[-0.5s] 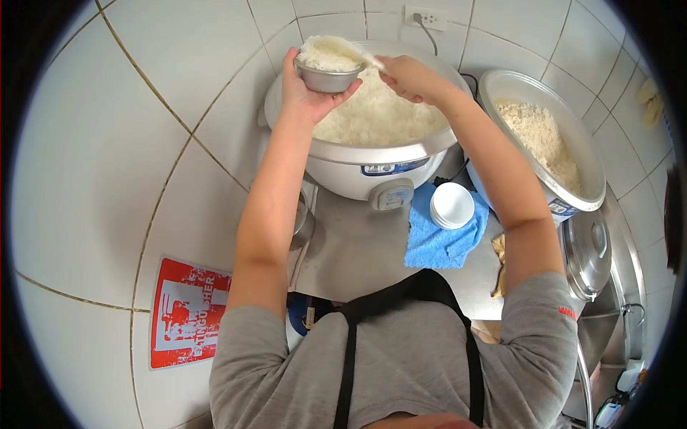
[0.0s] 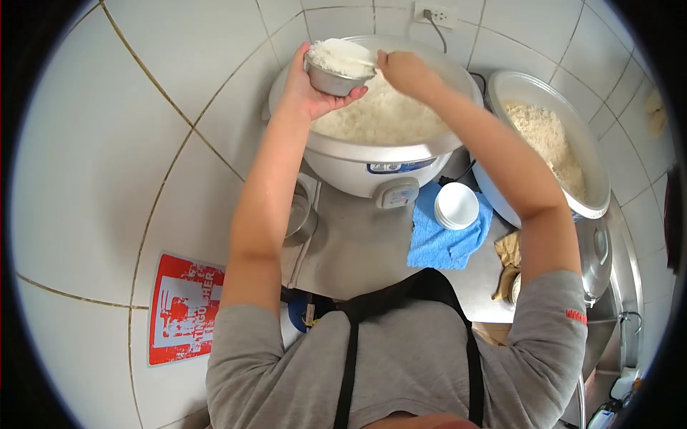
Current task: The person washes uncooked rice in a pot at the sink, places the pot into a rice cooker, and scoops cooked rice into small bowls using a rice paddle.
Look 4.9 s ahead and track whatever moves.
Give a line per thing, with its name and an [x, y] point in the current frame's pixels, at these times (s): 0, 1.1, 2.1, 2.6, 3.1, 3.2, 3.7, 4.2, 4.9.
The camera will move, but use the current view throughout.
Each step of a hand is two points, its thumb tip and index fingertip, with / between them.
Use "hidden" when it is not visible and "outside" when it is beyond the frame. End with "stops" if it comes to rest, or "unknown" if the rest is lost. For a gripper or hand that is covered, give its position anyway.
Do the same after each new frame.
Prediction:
small metal bowl of rice: [339, 69] [325, 77] [334, 66] [332, 66] [343, 74] [338, 76] [340, 61] [348, 59] [339, 49]
white rice paddle: [363, 58] [388, 57] [364, 46] [361, 62] [358, 56] [358, 61] [353, 57] [377, 42] [361, 44]
left hand: [307, 46]/[343, 57] [295, 50]/[325, 64] [308, 42]/[336, 49] [305, 43]/[335, 48] [314, 40]/[349, 57] [309, 41]/[346, 55] [303, 29]/[339, 38] [314, 24]/[351, 38] [314, 28]/[318, 22]
right hand: [380, 55]/[390, 71] [400, 67]/[406, 72] [388, 58]/[390, 76] [386, 72]/[394, 84] [379, 51]/[395, 72] [377, 53]/[390, 71] [374, 62]/[382, 76] [395, 56]/[398, 77] [379, 54]/[381, 76]

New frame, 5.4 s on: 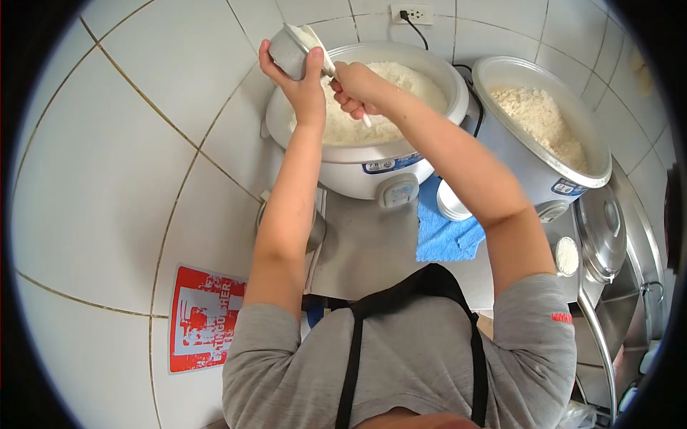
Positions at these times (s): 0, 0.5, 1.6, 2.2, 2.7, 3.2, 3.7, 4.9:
small metal bowl of rice: [295, 51] [307, 68] [258, 111] [219, 258] [278, 258] [378, 266] [331, 295] hidden
white rice paddle: [326, 60] [326, 65] [371, 50] [334, 128] [305, 201] stops
steel rice cooker lid: [603, 230] [603, 230] [603, 230] [603, 230] [603, 230] [599, 219] [636, 169] hidden
left hand: [312, 51]/[265, 45] [290, 46]/[282, 52] [215, 115]/[250, 95] [183, 272]/[215, 227] [254, 277]/[281, 229] [372, 292]/[364, 240] [297, 325]/[313, 276] unknown
right hand: [336, 70]/[340, 85] [347, 66]/[353, 82] [377, 54]/[379, 54] [260, 215]/[259, 211] [603, 189]/[601, 185] [613, 213]/[616, 205] [661, 171]/[662, 157] unknown

